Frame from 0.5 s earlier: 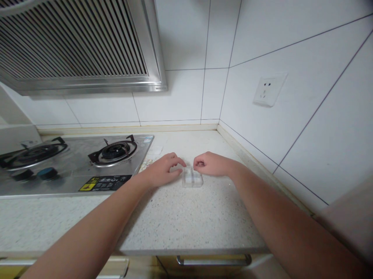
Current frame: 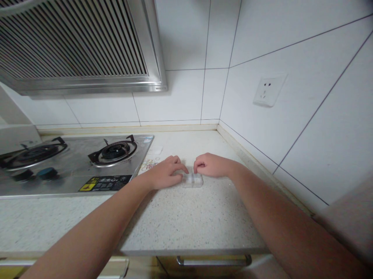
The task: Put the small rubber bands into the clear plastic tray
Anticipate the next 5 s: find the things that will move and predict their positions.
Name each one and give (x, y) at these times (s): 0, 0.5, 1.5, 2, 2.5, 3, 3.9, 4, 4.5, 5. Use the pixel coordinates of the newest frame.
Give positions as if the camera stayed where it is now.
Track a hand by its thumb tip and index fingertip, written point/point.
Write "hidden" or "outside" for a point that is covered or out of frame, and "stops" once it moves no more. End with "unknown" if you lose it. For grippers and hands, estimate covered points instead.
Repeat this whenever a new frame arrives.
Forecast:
left hand: (181, 177)/(189, 174) (181, 177)/(188, 174) (182, 176)/(188, 175) (182, 176)/(188, 176) (181, 172)/(187, 171) (165, 154)/(169, 153) (149, 160)/(151, 160) stops

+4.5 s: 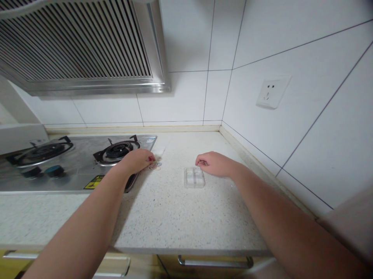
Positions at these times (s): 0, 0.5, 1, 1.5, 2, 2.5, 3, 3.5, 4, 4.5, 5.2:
small pale rubber band: hidden hidden hidden hidden (155, 158) (155, 155) (157, 155) (161, 156) (165, 156) (183, 162) (187, 162)
left hand: (152, 161)/(154, 162) (151, 161)/(153, 160) (150, 161)/(154, 160) (150, 161)/(153, 161) (150, 158)/(153, 159) (151, 156)/(155, 156) (152, 157)/(156, 156) (157, 157)/(160, 157) (163, 157)/(165, 157) (181, 164)/(183, 165) (185, 163)/(186, 165)
right hand: (201, 166)/(197, 167) (201, 166)/(197, 167) (201, 166)/(198, 168) (200, 166)/(198, 168) (201, 166)/(198, 168) (201, 166)/(198, 168) (200, 166)/(197, 167) (201, 166)/(198, 167) (201, 165)/(196, 166) (192, 166)/(188, 165) (190, 164)/(189, 164)

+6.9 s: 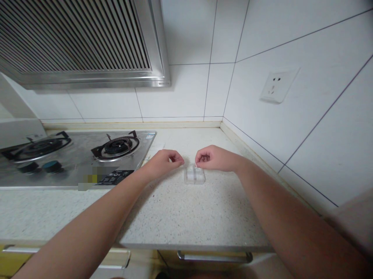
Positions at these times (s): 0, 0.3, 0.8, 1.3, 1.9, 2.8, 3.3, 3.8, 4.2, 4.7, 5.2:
small pale rubber band: (196, 166) (198, 174) (197, 176) hidden hidden hidden hidden hidden hidden hidden hidden
small yellow rubber band: hidden hidden hidden hidden hidden hidden (152, 159) (161, 149) (177, 151) (187, 156) (188, 155)
left hand: (183, 162)/(182, 165) (183, 163)/(182, 165) (182, 163)/(181, 166) (177, 158)/(175, 161) (155, 152)/(157, 151) (150, 157)/(150, 157) (150, 158)/(150, 158) (161, 149)/(160, 150) (176, 149)/(176, 152) (186, 156)/(186, 159) (187, 157)/(188, 159)
right hand: (197, 167)/(197, 168) (200, 175)/(201, 175) (200, 176)/(203, 177) (197, 163)/(203, 166) (199, 157)/(202, 161) (199, 160)/(201, 162) (199, 160)/(201, 163) (199, 160)/(200, 163) (196, 158)/(195, 159) (189, 157)/(188, 159) (189, 155)/(191, 156)

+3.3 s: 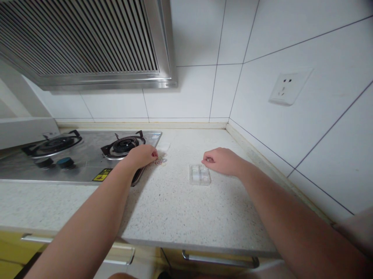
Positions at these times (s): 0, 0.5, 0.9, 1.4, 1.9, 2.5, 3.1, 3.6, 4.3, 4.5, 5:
small yellow rubber band: (158, 159) (167, 149) (183, 152) (193, 157) (195, 156) (195, 157) (190, 156) (193, 163) (195, 176) stops
left hand: (156, 157)/(156, 158) (167, 149)/(166, 150) (183, 150)/(182, 153) (192, 157)/(192, 160) (193, 158)/(194, 160) (194, 157)/(192, 159) (191, 155)/(192, 158) (194, 163)/(194, 164) (193, 176)/(191, 179) stops
right hand: (204, 162)/(207, 165) (204, 162)/(206, 164) (202, 160)/(200, 161) (196, 158)/(194, 160) (195, 157)/(197, 158) (195, 157)/(197, 158) (196, 154)/(197, 157) (197, 153)/(198, 156) (197, 155)/(198, 158) stops

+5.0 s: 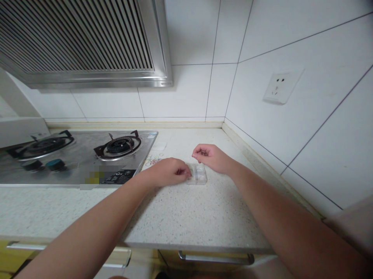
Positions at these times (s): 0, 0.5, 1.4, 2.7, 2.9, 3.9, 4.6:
small pale rubber band: hidden hidden hidden (164, 158) (174, 159) (190, 157) (189, 156)
left hand: (188, 176)/(189, 179) (185, 179)/(188, 183) (157, 146)/(158, 148) (164, 158)/(162, 159) (175, 158)/(173, 160) (189, 158)/(187, 160) (189, 156)/(187, 158)

